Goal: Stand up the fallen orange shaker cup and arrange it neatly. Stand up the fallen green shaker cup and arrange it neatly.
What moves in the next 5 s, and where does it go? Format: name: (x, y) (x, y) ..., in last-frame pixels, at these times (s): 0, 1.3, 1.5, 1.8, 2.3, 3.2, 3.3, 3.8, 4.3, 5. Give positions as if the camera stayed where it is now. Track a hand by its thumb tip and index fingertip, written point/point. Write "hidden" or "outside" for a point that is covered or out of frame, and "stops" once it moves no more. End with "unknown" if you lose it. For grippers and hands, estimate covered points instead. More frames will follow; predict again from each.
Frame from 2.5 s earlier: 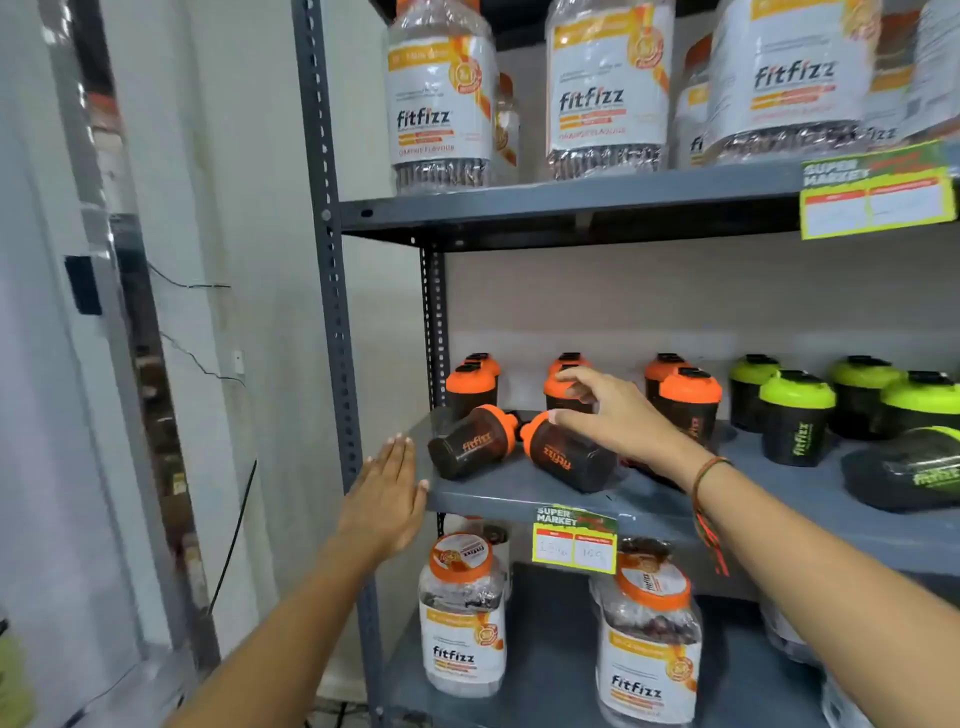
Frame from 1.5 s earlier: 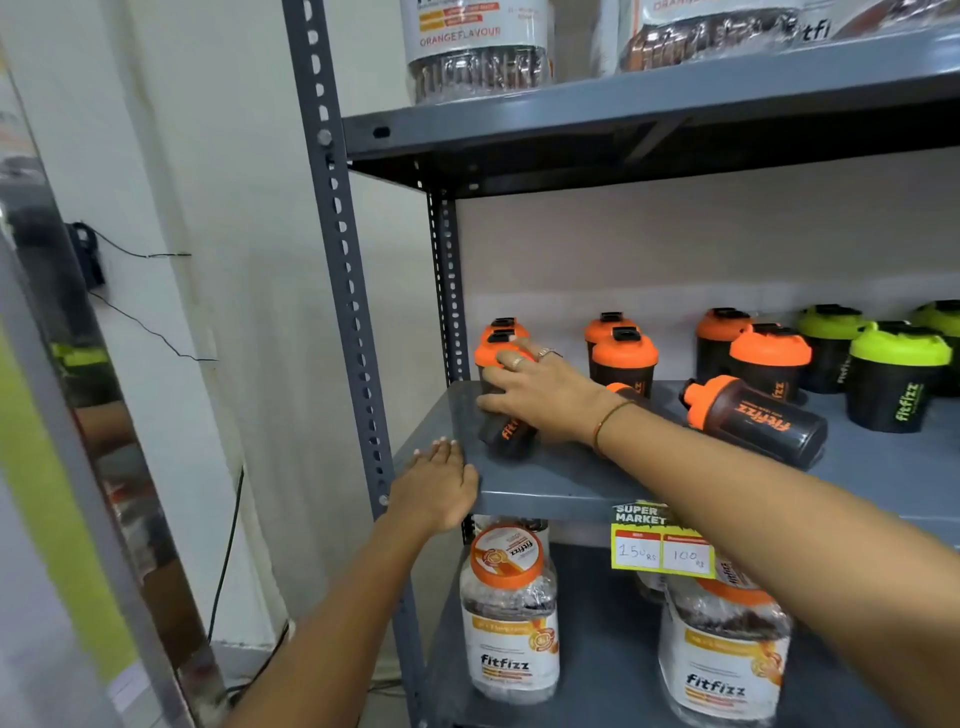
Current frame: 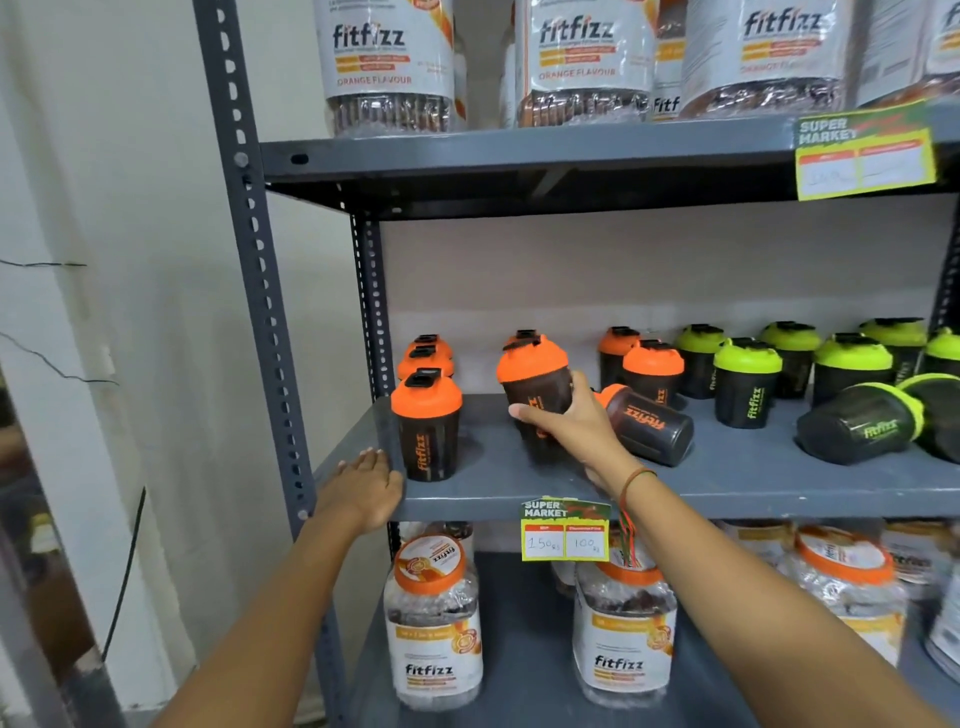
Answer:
orange-lidded black shaker cup: (537, 390) (538, 424) stops
orange-lidded black shaker cup: (646, 425) (632, 412) (646, 368) (657, 399) (654, 416) stops
green-lidded black shaker cup: (859, 423) (859, 423) (859, 423) (859, 423) (859, 423) (890, 425) (890, 424) (839, 427) (803, 414) (796, 416)
left hand: (395, 467)/(380, 446) (393, 468)/(380, 447) (394, 467)/(381, 446) (393, 467)/(381, 447) (386, 461)/(380, 448) (794, 457)/(767, 430) (784, 467)/(754, 457) (758, 466)/(723, 447) (760, 468)/(726, 455) (757, 464)/(725, 445)
right hand: (510, 409)/(546, 383) (620, 435)/(658, 413) (629, 385)/(661, 364) (629, 412)/(681, 388) (622, 441)/(682, 392) (900, 394)/(896, 372) (921, 403)/(912, 372) (872, 449)/(816, 397) (810, 424)/(769, 423) (926, 388)/outside

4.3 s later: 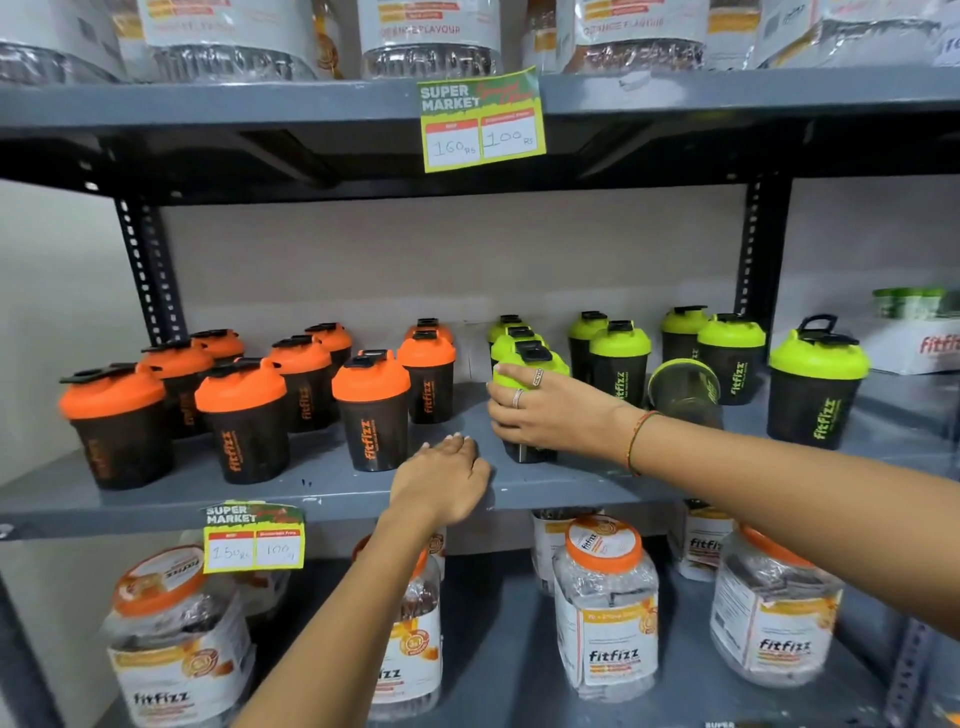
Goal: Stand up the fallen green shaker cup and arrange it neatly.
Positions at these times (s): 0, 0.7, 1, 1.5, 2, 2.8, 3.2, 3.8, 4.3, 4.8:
green-lidded black shaker cup: (686, 395) (689, 405) (685, 403) (685, 367) (659, 396) (657, 398) (650, 402) stops
left hand: (481, 459)/(470, 447) (480, 456)/(473, 437) (481, 457)/(473, 447) (482, 456)/(474, 441) (481, 457)/(472, 443) (568, 440)/(510, 415) (564, 448)/(524, 418) (517, 459)/(489, 420) (481, 448)/(473, 427) (480, 449)/(475, 434)
right hand: (530, 412)/(502, 412) (657, 373)/(708, 355) (651, 381)/(715, 376) (639, 370)/(709, 322) (610, 405)/(692, 353) (646, 439)/(647, 391) (646, 443)/(643, 399) (696, 369)/(667, 362) (617, 323)/(634, 304) (623, 350)/(612, 322)

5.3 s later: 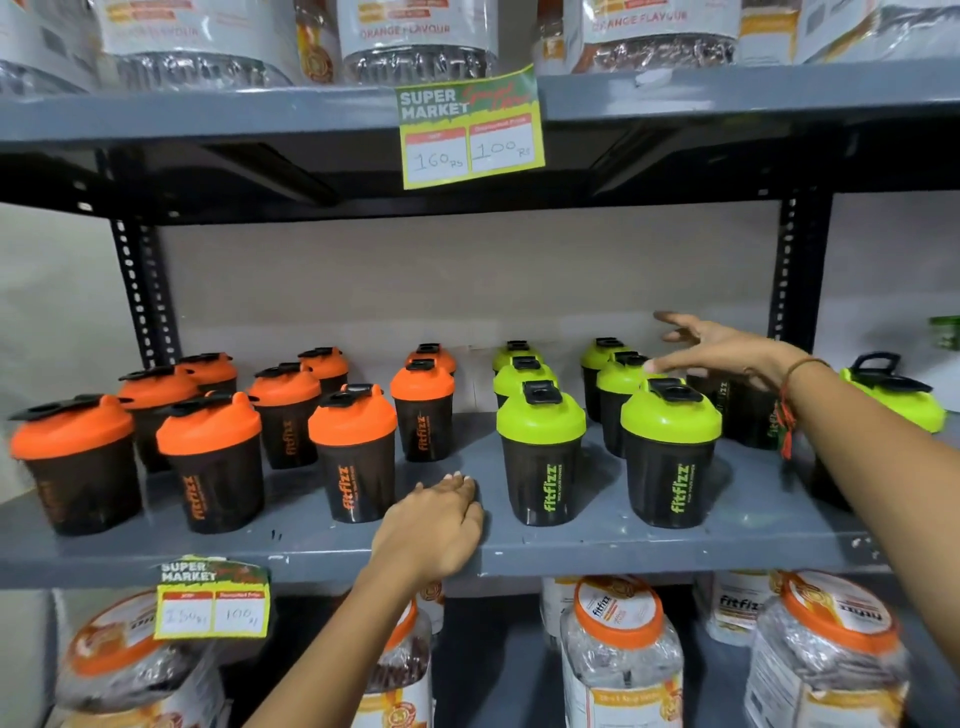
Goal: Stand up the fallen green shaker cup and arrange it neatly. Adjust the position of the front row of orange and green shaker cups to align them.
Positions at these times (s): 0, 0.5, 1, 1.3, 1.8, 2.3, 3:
orange-lidded black shaker cup: (214, 464) (214, 464) (212, 458) (224, 460) (244, 456) (242, 459) (230, 464)
orange-lidded black shaker cup: (354, 453) (354, 453) (354, 450) (365, 455) (392, 459) (391, 460) (375, 463)
left hand: (473, 499)/(471, 483) (368, 481)/(380, 450) (236, 511)/(185, 458) (246, 503)/(218, 474) (269, 499)/(232, 469) (268, 500)/(228, 472) (97, 518)/(27, 465)
right hand: (645, 371)/(652, 317) (483, 302)/(500, 251) (305, 500)/(394, 429) (323, 498)/(394, 435) (357, 510)/(414, 429) (358, 510)/(418, 429) (195, 510)/(301, 427)

